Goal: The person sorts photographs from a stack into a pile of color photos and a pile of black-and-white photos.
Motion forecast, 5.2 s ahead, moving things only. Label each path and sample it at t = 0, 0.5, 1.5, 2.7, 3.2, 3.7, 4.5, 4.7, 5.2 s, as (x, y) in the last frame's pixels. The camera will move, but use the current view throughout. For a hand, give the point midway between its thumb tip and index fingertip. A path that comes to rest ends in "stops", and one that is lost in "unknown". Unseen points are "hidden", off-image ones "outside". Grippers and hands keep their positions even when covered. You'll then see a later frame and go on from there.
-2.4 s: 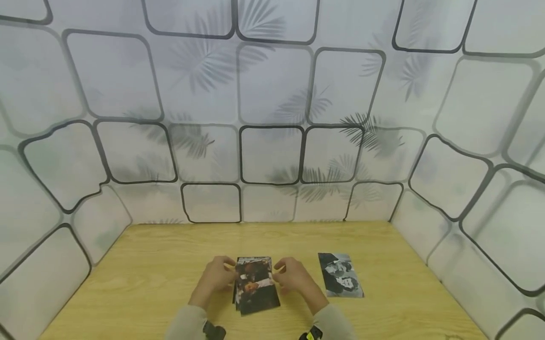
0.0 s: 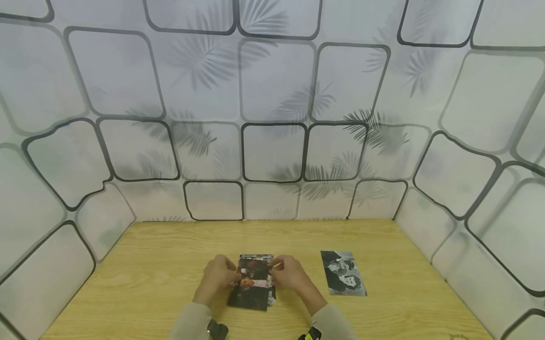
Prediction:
dark color photo of a person in a black suit: (251, 282) (252, 282) (250, 278) (212, 269) (198, 268) (190, 272) (185, 276) (186, 278) (182, 283)
left hand: (236, 273) (237, 273) (233, 272) (198, 259) (184, 260) (176, 265) (174, 268) (171, 270) (178, 267)
right hand: (270, 267) (267, 269) (268, 268) (233, 263) (220, 262) (213, 265) (209, 269) stops

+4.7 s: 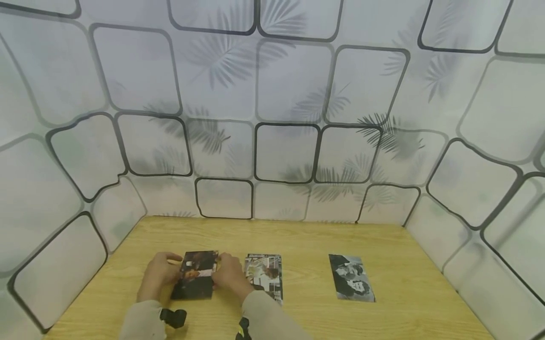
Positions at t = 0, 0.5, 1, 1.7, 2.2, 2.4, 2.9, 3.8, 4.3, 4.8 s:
left hand: (180, 265) (187, 263) (214, 259) (241, 269) (249, 275) stops
right hand: (217, 267) (219, 268) (237, 262) (261, 268) (270, 271) (275, 270) stops

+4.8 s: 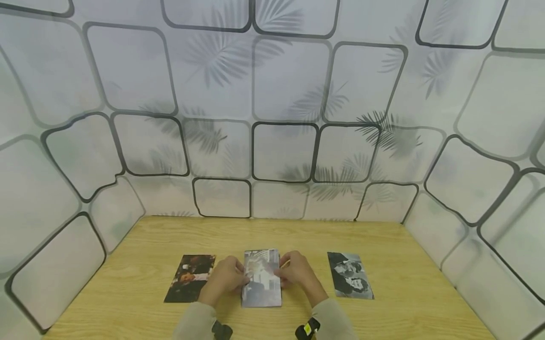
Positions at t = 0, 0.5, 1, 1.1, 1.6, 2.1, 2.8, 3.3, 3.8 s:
color photo of people in white and dark clothes: (261, 277) (263, 273) (261, 274) (260, 273) (251, 270) (233, 268) (212, 268) (196, 272) (192, 275)
left hand: (245, 276) (246, 272) (244, 271) (244, 270) (234, 264) (217, 260) (196, 259) (183, 262) (176, 265)
right hand: (277, 270) (278, 266) (276, 265) (276, 263) (268, 259) (253, 256) (231, 256) (219, 259) (214, 263)

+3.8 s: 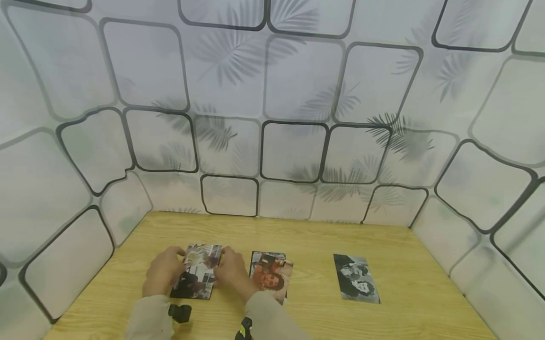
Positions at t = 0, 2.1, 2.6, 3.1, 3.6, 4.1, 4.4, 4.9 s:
left hand: (183, 261) (192, 254) (237, 261) (248, 267) (254, 270) (252, 270) stops
right hand: (220, 261) (223, 264) (261, 261) (282, 264) (285, 265) (283, 265) stops

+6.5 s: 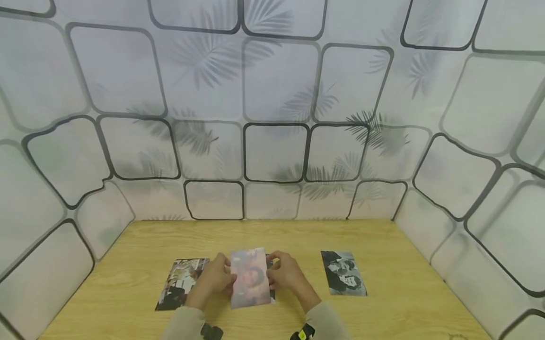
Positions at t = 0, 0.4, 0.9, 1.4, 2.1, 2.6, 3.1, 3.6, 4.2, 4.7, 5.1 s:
reddish color portrait photo: (250, 277) (248, 277) (246, 275) (236, 274) (210, 271) (199, 271) (189, 274) (181, 277) stops
left hand: (233, 271) (232, 270) (229, 268) (221, 267) (193, 262) (183, 263) (174, 267) (166, 270) stops
right hand: (266, 266) (265, 267) (263, 266) (255, 265) (230, 261) (220, 262) (212, 264) (204, 267) (204, 271) stops

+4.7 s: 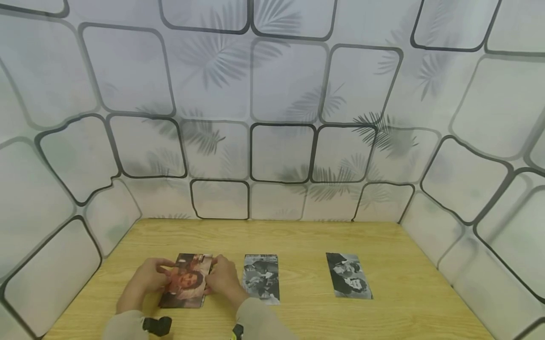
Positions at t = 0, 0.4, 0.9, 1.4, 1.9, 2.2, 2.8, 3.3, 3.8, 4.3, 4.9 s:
left hand: (171, 272) (173, 271) (173, 270) (201, 262) (235, 271) (241, 272) (244, 271) (240, 271) (234, 273) (234, 273) (238, 275)
right hand: (209, 271) (210, 271) (213, 270) (228, 261) (257, 256) (272, 256) (279, 259) (276, 262) stops

